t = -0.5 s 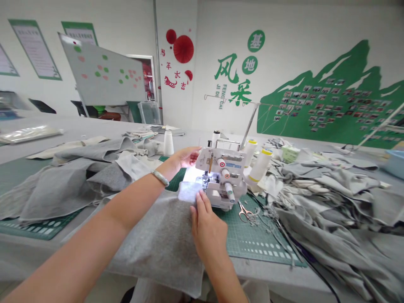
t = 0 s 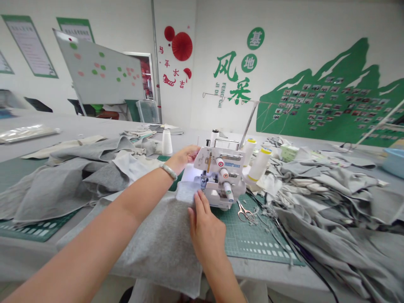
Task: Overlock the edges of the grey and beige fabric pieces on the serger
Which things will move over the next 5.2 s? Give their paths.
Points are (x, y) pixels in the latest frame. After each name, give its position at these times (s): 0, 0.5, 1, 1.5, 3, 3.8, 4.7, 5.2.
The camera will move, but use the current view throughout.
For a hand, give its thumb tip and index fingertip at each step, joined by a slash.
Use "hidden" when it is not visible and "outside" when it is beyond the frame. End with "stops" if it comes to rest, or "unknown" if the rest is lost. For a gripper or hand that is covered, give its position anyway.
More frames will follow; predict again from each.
grey fabric piece: (155, 231) (153, 236) (146, 238) (145, 238) (145, 239) (141, 238) (143, 238) (145, 237)
right hand: (193, 208)/(195, 194) (193, 210)/(196, 194) (193, 214)/(196, 194) (202, 215)/(206, 203) (200, 223)/(197, 220) stops

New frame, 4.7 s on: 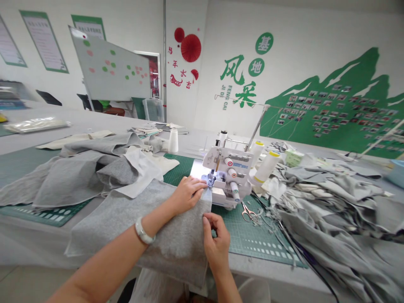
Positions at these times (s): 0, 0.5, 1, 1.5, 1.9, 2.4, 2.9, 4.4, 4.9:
grey fabric piece: (155, 229) (157, 228) (156, 227) (156, 226) (157, 228) (156, 229) (158, 226) (162, 223) (161, 219)
left hand: (202, 190)/(209, 188) (203, 190)/(210, 188) (203, 190)/(210, 187) (203, 190)/(210, 188) (204, 191)/(211, 187) (205, 190)/(210, 186) (205, 190)/(209, 187) (203, 189)/(208, 182) (201, 183)/(207, 178)

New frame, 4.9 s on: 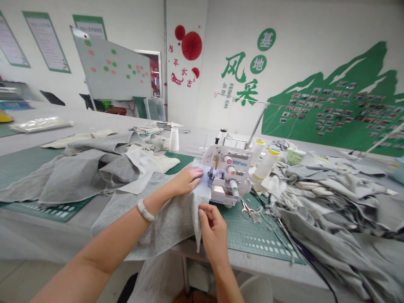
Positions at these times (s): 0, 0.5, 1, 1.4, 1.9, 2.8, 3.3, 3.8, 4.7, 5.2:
grey fabric piece: (161, 215) (159, 215) (158, 213) (157, 211) (153, 206) (150, 203) (151, 201) (151, 200) (152, 197) (151, 196)
left hand: (201, 180)/(206, 176) (202, 186)/(208, 178) (202, 187)/(208, 181) (202, 185)/(207, 179) (206, 189)/(207, 180) (203, 192)/(207, 186) (203, 193)/(206, 191) (201, 196)/(206, 192) (201, 192)/(206, 185) (198, 188)/(205, 181)
right hand: (202, 210)/(199, 209) (200, 209)/(197, 208) (199, 209)/(197, 209) (200, 211)/(197, 210) (202, 210)/(200, 209) (201, 209)/(200, 209) (203, 210)/(200, 207) (207, 212)/(207, 206) (204, 218)/(208, 202) (203, 219)/(208, 203)

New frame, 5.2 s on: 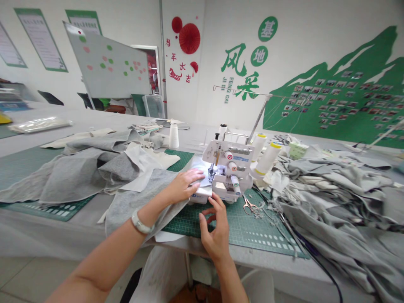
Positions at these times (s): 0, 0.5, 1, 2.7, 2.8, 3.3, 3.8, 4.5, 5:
grey fabric piece: (151, 194) (153, 192) (152, 192) (170, 205) (170, 205) (170, 205) (156, 214) (158, 220) (159, 226)
left hand: (199, 185)/(206, 177) (199, 183)/(205, 175) (198, 181)/(203, 173) (220, 149)/(219, 149) (218, 149)/(217, 150) (211, 139)/(211, 147) (199, 187)/(206, 184) (204, 199)/(211, 187) (204, 199)/(211, 189)
right hand: (204, 215)/(209, 200) (205, 215)/(208, 200) (205, 215)/(208, 200) (201, 211)/(196, 194) (201, 211)/(197, 194) (202, 211)/(196, 194) (196, 214)/(191, 202) (210, 222)/(204, 219) (187, 220)/(190, 212)

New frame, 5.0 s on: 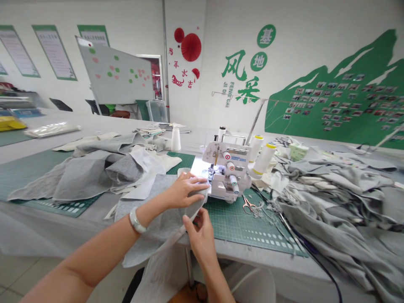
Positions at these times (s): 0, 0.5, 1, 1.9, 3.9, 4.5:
grey fabric piece: (162, 221) (169, 224) (170, 246) (180, 225) (181, 218) (179, 228)
left hand: (204, 197)/(211, 188) (204, 197)/(211, 187) (205, 196)/(211, 187) (202, 194)/(212, 192) (204, 149)/(202, 152) (205, 185)/(210, 186)
right hand: (188, 216)/(191, 209) (185, 247)/(182, 238) (186, 281)/(185, 263) (211, 192)/(209, 186) (210, 194)/(208, 184) (205, 200)/(208, 207)

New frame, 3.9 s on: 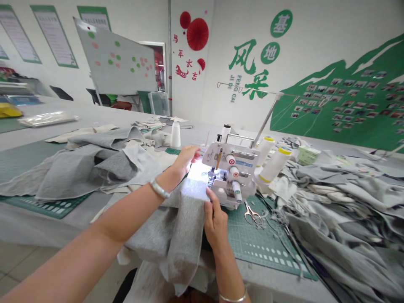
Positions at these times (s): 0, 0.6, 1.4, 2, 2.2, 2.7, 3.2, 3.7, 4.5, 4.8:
grey fabric piece: (174, 229) (171, 242) (174, 240) (174, 240) (174, 242) (174, 246) (171, 246) (171, 246) (174, 238) (173, 237)
left hand: (204, 149)/(202, 153) (203, 192)/(208, 193) (203, 194)/(210, 193) (202, 194)/(209, 192) (202, 193)/(208, 190) (202, 198)/(207, 192) (201, 196)/(207, 190) (201, 197)/(207, 190) (200, 197)/(207, 189) (199, 199)/(205, 193)
right hand: (208, 203)/(206, 189) (202, 210)/(205, 217) (200, 212)/(201, 224) (200, 212)/(198, 220) (201, 212)/(197, 219) (203, 212)/(198, 222) (200, 214)/(193, 219) (201, 213)/(194, 221) (202, 213)/(192, 211) (203, 213)/(194, 211)

